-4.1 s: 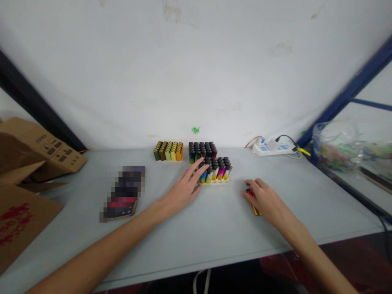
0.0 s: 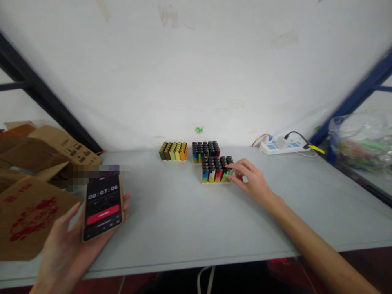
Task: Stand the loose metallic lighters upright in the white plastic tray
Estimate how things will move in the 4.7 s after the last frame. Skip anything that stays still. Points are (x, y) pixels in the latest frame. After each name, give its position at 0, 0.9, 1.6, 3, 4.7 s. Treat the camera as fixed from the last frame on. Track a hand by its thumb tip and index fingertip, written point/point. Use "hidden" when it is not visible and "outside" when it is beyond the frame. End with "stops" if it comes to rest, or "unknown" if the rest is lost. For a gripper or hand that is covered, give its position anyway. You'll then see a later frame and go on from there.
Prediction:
black smartphone: (103, 204) (91, 221) hidden (85, 229) (117, 181)
left hand: (93, 208)/(111, 192) (64, 234)/(89, 198) unknown
right hand: (230, 176)/(227, 169) (239, 170)/(238, 167) (237, 170)/(236, 170) (236, 173)/(237, 171) (239, 165)/(236, 164)

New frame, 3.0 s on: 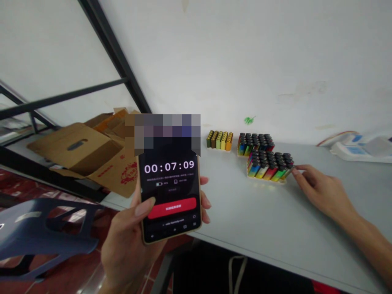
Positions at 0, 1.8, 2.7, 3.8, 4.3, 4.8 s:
black smartphone: (170, 185) (172, 157) (171, 161) stops
white plastic lighter tray: (268, 176) (268, 176) (265, 174) (272, 187) (293, 180) (300, 175)
bunch of metallic lighters: (269, 165) (269, 165) (267, 163) (274, 175) (303, 171) (316, 168)
left hand: (157, 195)/(173, 170) (174, 156)/(164, 149) (257, 179)/(251, 154) (261, 182)/(256, 154) (258, 175)/(257, 158) (293, 181)/(290, 158)
right hand: (292, 172)/(290, 171) (299, 164)/(291, 162) (304, 161)/(296, 162) (255, 165)/(255, 155) (287, 154)/(285, 163) (302, 151)/(300, 161)

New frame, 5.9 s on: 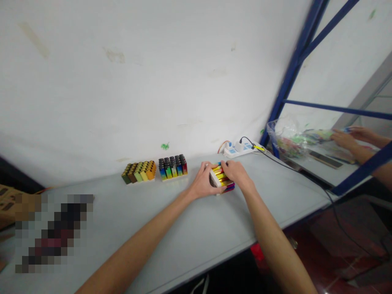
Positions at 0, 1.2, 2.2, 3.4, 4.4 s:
bunch of metallic lighters: (224, 177) (226, 180) (227, 175) (233, 177) (239, 172)
left hand: (225, 190)/(220, 167) (228, 190)/(217, 159) stops
right hand: (222, 162)/(225, 168) (215, 165)/(213, 168) (230, 162)/(224, 165) (225, 162)/(225, 165) (215, 177)/(210, 174)

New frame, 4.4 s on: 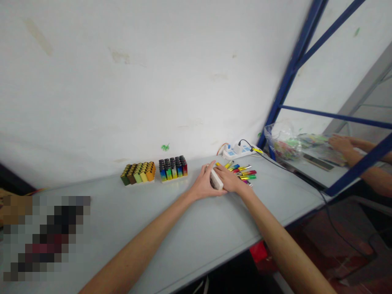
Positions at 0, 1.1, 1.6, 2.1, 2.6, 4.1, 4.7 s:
white plastic lighter tray: (216, 180) (216, 181) (211, 180) (179, 195) (204, 187) (165, 202) (182, 174)
white plastic lighter tray: (175, 176) (175, 176) (175, 176) (175, 176) (175, 176) (176, 180) (189, 202)
left hand: (225, 194)/(216, 161) (227, 197)/(217, 162) (221, 192)/(214, 168) (191, 205)/(178, 185) (216, 201)/(205, 176) (155, 215)/(160, 205) (175, 182)/(180, 179)
right hand: (215, 178)/(210, 176) (216, 178)/(211, 177) (218, 177)/(211, 173) (217, 174)/(211, 170) (208, 188)/(201, 178) (164, 179)/(169, 163) (177, 202)/(187, 182)

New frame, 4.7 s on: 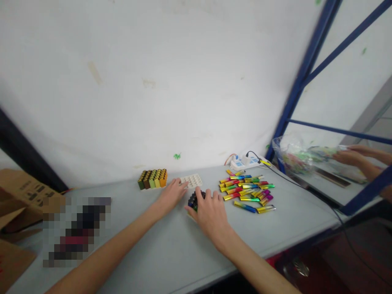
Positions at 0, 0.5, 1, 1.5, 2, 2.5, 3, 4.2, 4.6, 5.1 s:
white plastic lighter tray: (197, 208) (197, 208) (193, 211) (203, 199) (213, 195) (215, 198) (215, 196) stops
left hand: (185, 189)/(189, 186) (178, 197)/(180, 189) (201, 220)/(192, 189) (210, 212)/(205, 185) (220, 209)/(216, 182) (226, 209)/(214, 177) (224, 209)/(214, 178) stops
right hand: (187, 208)/(196, 189) (182, 202)/(194, 191) (194, 182)/(202, 186) (207, 182)/(211, 183) (219, 175)/(223, 182) (209, 184)/(207, 182) (217, 185)/(216, 186) (222, 177)/(220, 184) (215, 180)/(210, 182) (215, 190)/(211, 187)

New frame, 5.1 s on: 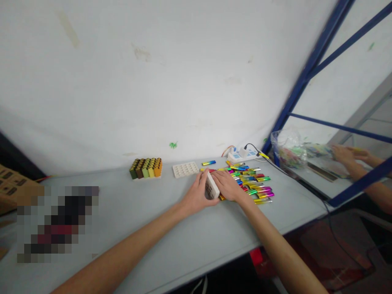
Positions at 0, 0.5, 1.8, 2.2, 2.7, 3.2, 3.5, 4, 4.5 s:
white plastic lighter tray: (212, 185) (210, 185) (211, 185) (211, 186) (211, 188) (200, 187) (202, 187) (191, 205) (191, 181)
left hand: (217, 200)/(210, 168) (219, 199)/(209, 168) (217, 198)/(210, 167) (219, 200)/(210, 167) (217, 202)/(210, 170) (208, 202)/(204, 173) (210, 203)/(203, 178) (179, 222)/(185, 203) (188, 190)/(188, 177)
right hand: (212, 181)/(208, 178) (222, 174)/(216, 173) (216, 176)/(209, 173) (216, 176)/(210, 172) (211, 184)/(204, 180) (209, 179)/(204, 177) (204, 186)/(199, 183) (207, 180)/(203, 180) (203, 172)/(200, 172)

